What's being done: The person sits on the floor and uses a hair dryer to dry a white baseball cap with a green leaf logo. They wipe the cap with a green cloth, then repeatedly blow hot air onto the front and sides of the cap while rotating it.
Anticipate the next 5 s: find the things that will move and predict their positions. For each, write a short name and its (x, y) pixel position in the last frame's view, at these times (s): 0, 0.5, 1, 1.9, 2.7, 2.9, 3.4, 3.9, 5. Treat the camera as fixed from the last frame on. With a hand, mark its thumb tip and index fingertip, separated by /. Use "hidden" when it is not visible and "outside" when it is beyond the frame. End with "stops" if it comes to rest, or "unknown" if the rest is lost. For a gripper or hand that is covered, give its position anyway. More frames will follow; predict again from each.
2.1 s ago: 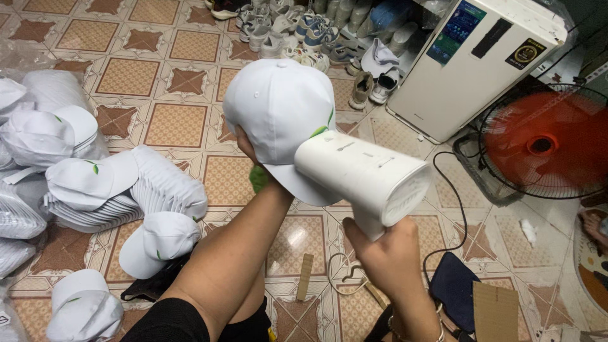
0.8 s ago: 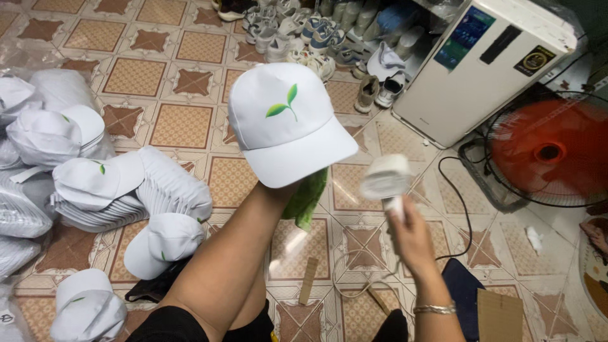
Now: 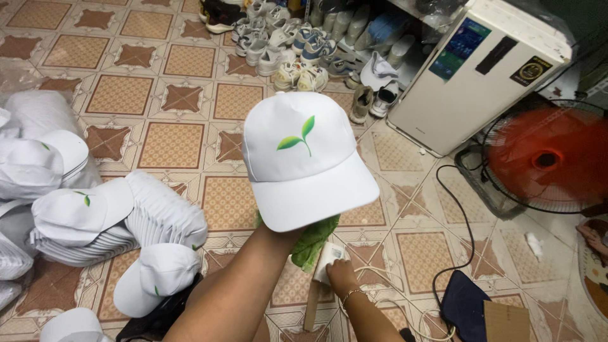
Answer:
white baseball cap with green leaf logo: (306, 159) (416, 286) outside outside outside outside outside outside outside
white handheld dryer: (331, 261) (338, 270) (349, 284) stops
green patterned cloth: (313, 242) outside outside outside outside outside outside outside outside
left hand: (268, 148)/(318, 129) (336, 250)/(399, 253) outside outside outside outside outside outside outside
right hand: (332, 273)/(330, 266) outside/(511, 293) outside outside outside outside outside outside outside

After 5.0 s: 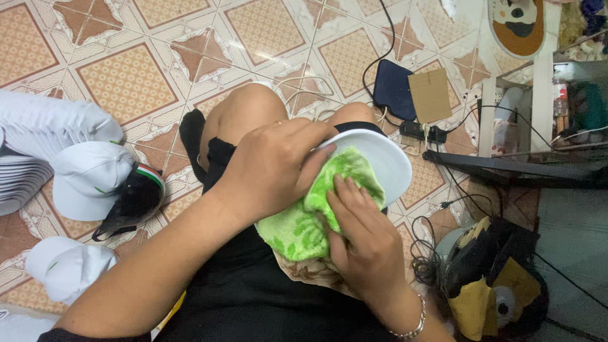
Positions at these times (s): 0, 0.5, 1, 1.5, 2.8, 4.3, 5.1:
white baseball cap with green leaf logo: (356, 163) (355, 168) (349, 166) (330, 179) (351, 171) (338, 176) (338, 172)
green patterned cloth: (318, 209) (306, 220) (306, 213) (343, 230) (336, 219) (310, 218) (321, 213)
left hand: (332, 150)/(331, 136) (340, 158)/(335, 147) (321, 164)/(325, 148) (311, 220)/(330, 185) (340, 180)/(357, 158) (286, 191)/(329, 158) (301, 201)/(310, 186)
right hand: (322, 221)/(332, 186) (295, 257)/(323, 185) (279, 240)/(309, 170) (283, 250)/(305, 200) (311, 231)/(340, 182) (312, 237)/(306, 217) (347, 224)/(346, 198)

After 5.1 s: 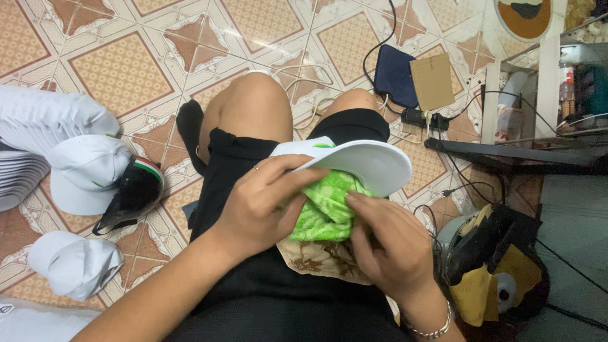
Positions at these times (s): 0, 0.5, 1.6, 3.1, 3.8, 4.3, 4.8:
white baseball cap with green leaf logo: (342, 165) (343, 162) (329, 165) (360, 168) (354, 169) (332, 182) (316, 232)
green patterned cloth: (325, 207) (326, 202) (343, 207) (339, 194) (328, 197) (317, 222) hidden
brown and beige patterned cloth: (321, 259) (321, 259) (321, 259) (321, 259) (321, 259) (335, 253) (335, 257)
left hand: (304, 195)/(313, 180) (324, 245)/(308, 200) (305, 182)/(311, 174) (339, 170)/(348, 155) (335, 176)/(349, 162) (313, 204)/(338, 190) (285, 251)/(285, 203)
right hand: (351, 218)/(350, 192) (355, 206)/(369, 200) (316, 203)/(322, 182) (343, 205)/(346, 183) (350, 219)/(353, 191) (341, 233)/(340, 209) (343, 249)/(365, 195)

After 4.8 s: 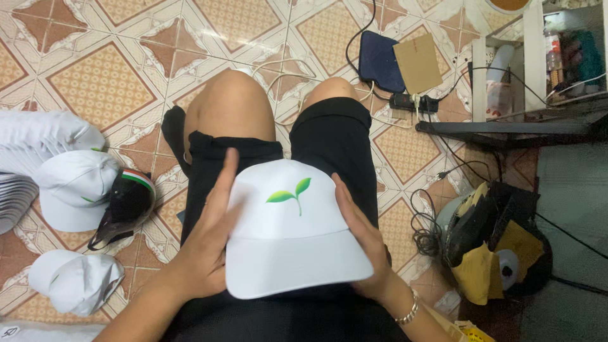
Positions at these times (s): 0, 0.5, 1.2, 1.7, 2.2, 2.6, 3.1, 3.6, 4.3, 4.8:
white baseball cap with green leaf logo: (293, 228) (303, 202) (310, 180) (313, 169) (308, 163) (307, 177) (266, 195) outside outside outside
green patterned cloth: hidden hidden (299, 212) (283, 194) (266, 187) (287, 208) hidden hidden hidden hidden
brown and beige patterned cloth: (300, 249) (300, 250) (304, 245) (328, 250) (324, 243) (299, 246) hidden hidden hidden hidden
left hand: (262, 249)/(254, 202) (278, 220)/(240, 168) (295, 224)/(251, 163) (327, 224)/(335, 198) (317, 219)/(330, 189) (251, 228)/(226, 172) (188, 163)/(225, 121) (18, 27)/outside outside outside
right hand: (324, 242)/(341, 186) (326, 216)/(343, 183) (338, 200)/(327, 197) (344, 191)/(343, 183) (340, 196)/(332, 188) (321, 232)/(325, 207) (308, 189)/(348, 171) (206, 4)/outside (216, 91)/(229, 84) (259, 23)/(263, 23)

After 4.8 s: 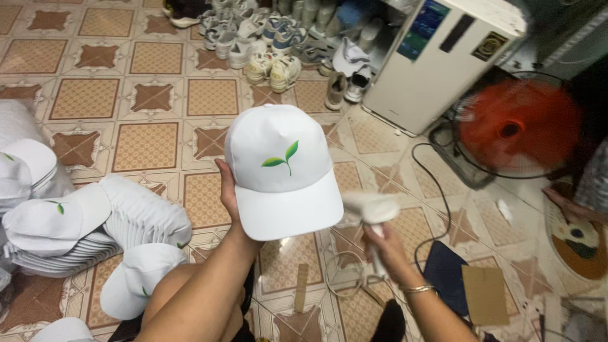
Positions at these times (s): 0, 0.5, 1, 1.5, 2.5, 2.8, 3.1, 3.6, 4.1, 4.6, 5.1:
white baseball cap with green leaf logo: (283, 171) (318, 215) (319, 226) (312, 217) (318, 218) (318, 216) (317, 217) (312, 216) (317, 221) (317, 221) (316, 208)
white handheld dryer: (371, 213) (417, 258) (412, 259) (398, 256) (408, 253) (400, 252) (407, 247) (384, 262) (405, 253) (405, 255) (458, 236)
left hand: (218, 163)/(257, 146) (271, 189)/(298, 181) (281, 197)/(308, 191) (275, 197)/(299, 188) (282, 205)/(304, 192) (284, 203)/(307, 191) (282, 202)/(303, 190) (280, 202)/(302, 191) (281, 203)/(302, 193) (281, 204)/(303, 194) (268, 188)/(291, 180)
right hand: (366, 230)/(366, 227) (399, 300)/(403, 282) (396, 305)/(400, 292) (389, 302)/(390, 289) (397, 293)/(391, 285) (389, 293)/(384, 287) (392, 289)/(388, 280) (386, 308)/(385, 277) (389, 298)/(391, 278) (390, 299)/(396, 276) (435, 268)/(429, 256)

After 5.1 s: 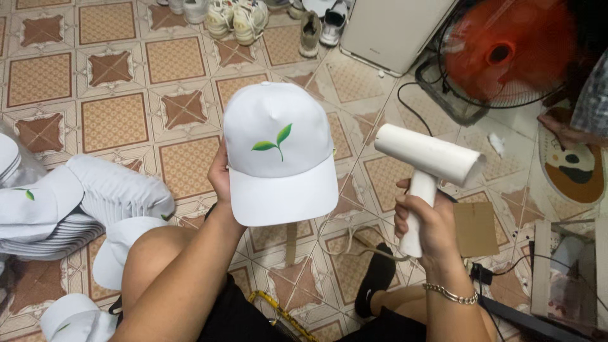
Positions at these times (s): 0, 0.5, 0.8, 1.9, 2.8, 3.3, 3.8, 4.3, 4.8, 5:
white baseball cap with green leaf logo: (280, 154) (299, 169) (290, 166) (269, 153) (269, 147) (278, 151) (292, 158) (328, 185) (283, 157) (278, 150)
white handheld dryer: (427, 163) (385, 181) (373, 187) (340, 199) (349, 193) (350, 191) (406, 187) (404, 168) (370, 184) (336, 198)
green patterned cloth: hidden hidden hidden (229, 171) (236, 173) (248, 175) (250, 169) (294, 209) (272, 187) (274, 188)
left hand: (225, 138)/(250, 127) (258, 149)/(285, 145) (251, 145)/(282, 140) (246, 154)/(238, 140) (252, 157)/(232, 143) (268, 159)/(242, 149) (270, 159)/(253, 139) (284, 171)/(301, 160) (244, 150)/(255, 140) (245, 154)/(258, 149)
right hand: (404, 199)/(401, 187) (368, 223)/(368, 207) (362, 231)/(362, 217) (332, 241)/(336, 218) (328, 234)/(330, 218) (329, 228)/(333, 216) (360, 215)/(365, 206) (362, 195)/(376, 184) (348, 219)/(349, 212) (325, 225)/(327, 217)

